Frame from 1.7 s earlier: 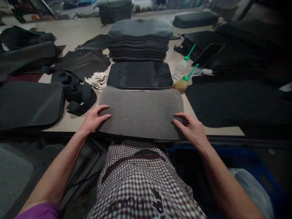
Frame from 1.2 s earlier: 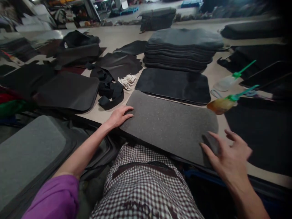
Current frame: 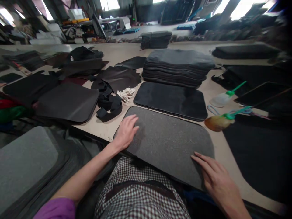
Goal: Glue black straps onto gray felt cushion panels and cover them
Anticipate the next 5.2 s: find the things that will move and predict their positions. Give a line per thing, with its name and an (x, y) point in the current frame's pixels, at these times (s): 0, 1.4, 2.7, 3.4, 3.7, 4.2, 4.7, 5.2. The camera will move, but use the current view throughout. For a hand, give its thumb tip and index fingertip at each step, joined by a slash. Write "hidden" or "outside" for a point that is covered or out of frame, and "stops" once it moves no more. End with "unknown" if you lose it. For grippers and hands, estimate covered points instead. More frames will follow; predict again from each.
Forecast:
gray felt panel: (164, 142) (165, 142) (158, 140) (159, 141) (159, 139) (160, 138) (160, 140) (155, 138)
left hand: (138, 128)/(139, 119) (133, 145)/(130, 129) (147, 139)/(150, 127) (144, 142)/(150, 129) (144, 142)/(150, 129) (143, 141)/(150, 128) (145, 141)/(151, 128) (148, 140)/(149, 128)
right hand: (203, 169)/(192, 157) (200, 168)/(192, 157) (210, 141)/(214, 142) (215, 144)/(215, 149) (217, 145)/(212, 145) (224, 143)/(222, 147) (216, 144)/(217, 147) (202, 144)/(200, 137)

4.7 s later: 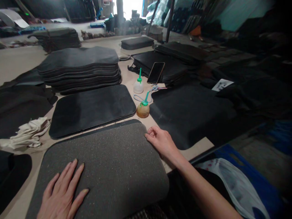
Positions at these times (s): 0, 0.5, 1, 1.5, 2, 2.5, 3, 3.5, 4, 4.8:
gray felt panel: (105, 167) (100, 168) (101, 161) (95, 174) stops
amber glue bottle with green nozzle: (143, 110) (143, 110) (143, 110) (143, 110) (143, 109) (154, 104) (79, 167) (52, 201) (47, 205) (63, 141)
left hand: (85, 189)/(84, 165) (84, 191)/(83, 166) (83, 183)/(80, 161) outside/(155, 189) (94, 186)/(99, 169) (82, 193)/(86, 175) (92, 199)/(90, 173) (95, 186)/(88, 165) unknown
right hand: (148, 135)/(149, 136) (137, 146)/(133, 139) (131, 143)/(128, 136) (131, 144)/(128, 138) (142, 117)/(148, 107) (155, 109)/(153, 96) (52, 199)/(65, 169) outside/(23, 208) outside (33, 160)/(50, 140)

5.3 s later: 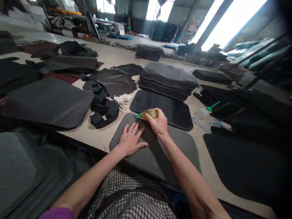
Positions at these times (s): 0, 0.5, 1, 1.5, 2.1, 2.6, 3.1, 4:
amber glue bottle with green nozzle: (150, 115) (171, 122) (214, 140) (249, 158) (146, 156) (138, 152) (187, 174) outside
left hand: (148, 144)/(145, 128) (147, 144)/(145, 130) (145, 143)/(145, 130) (144, 140)/(144, 128) (119, 140)/(121, 137) (121, 143)/(121, 141) (120, 142)/(120, 139) (122, 141)/(122, 140)
right hand: (147, 113)/(152, 110) (168, 120)/(173, 117) (211, 136)/(214, 136) (252, 154)/(249, 148) (143, 156)/(148, 144) (134, 152)/(138, 141) (181, 171)/(183, 161) outside

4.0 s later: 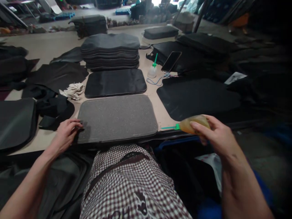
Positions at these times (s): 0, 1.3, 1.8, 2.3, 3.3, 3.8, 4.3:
amber glue bottle with green nozzle: (193, 125) (184, 111) (172, 97) (172, 96) (171, 93) (154, 85) (154, 89)
left hand: (79, 128)/(81, 128) (106, 125)/(108, 119) (129, 125)/(131, 114) (130, 125)/(131, 114) (111, 119)/(115, 113) (51, 123)/(54, 119) (63, 118)/(58, 116)
right hand: (192, 123)/(195, 118) (183, 109)/(186, 106) (170, 95)/(175, 94) unknown

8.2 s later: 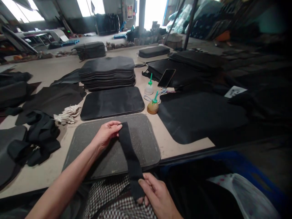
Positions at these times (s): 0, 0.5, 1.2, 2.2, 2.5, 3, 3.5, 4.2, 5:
black strap: (131, 159) (134, 147) (135, 152) (133, 143) stops
left hand: (123, 126)/(121, 124) (130, 118)/(130, 119) (130, 125)/(130, 125) (129, 118)/(129, 117) (127, 119)/(129, 120) (128, 125)/(127, 121) (129, 126)/(129, 121) (129, 128)/(129, 123) (125, 121)/(126, 119)
right hand: (138, 180)/(135, 185) (141, 161)/(139, 160) (143, 171)/(141, 172) (139, 159)/(142, 162) (138, 162)/(141, 163) (134, 166)/(138, 166) (135, 166)/(137, 167) (139, 168)/(137, 172) (132, 140)/(130, 134)

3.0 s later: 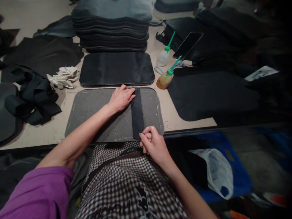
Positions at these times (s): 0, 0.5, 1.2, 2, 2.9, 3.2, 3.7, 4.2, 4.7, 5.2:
left hand: (136, 96)/(134, 92) (136, 98)/(136, 92) (137, 99)/(136, 95) (132, 91)/(134, 90) (129, 89)/(130, 89) (130, 88)/(129, 90) (130, 88)/(130, 89) (128, 86)/(130, 85) (137, 106)/(140, 98) (92, 112)/(94, 104)
right hand: (141, 134)/(144, 134) (141, 134)/(143, 135) (143, 136)/(141, 139) (138, 112)/(137, 105) (139, 112)/(137, 104) (140, 111)/(137, 104) (140, 111)/(137, 104) (140, 111)/(137, 104) (138, 112)/(136, 106) (137, 112)/(136, 106)

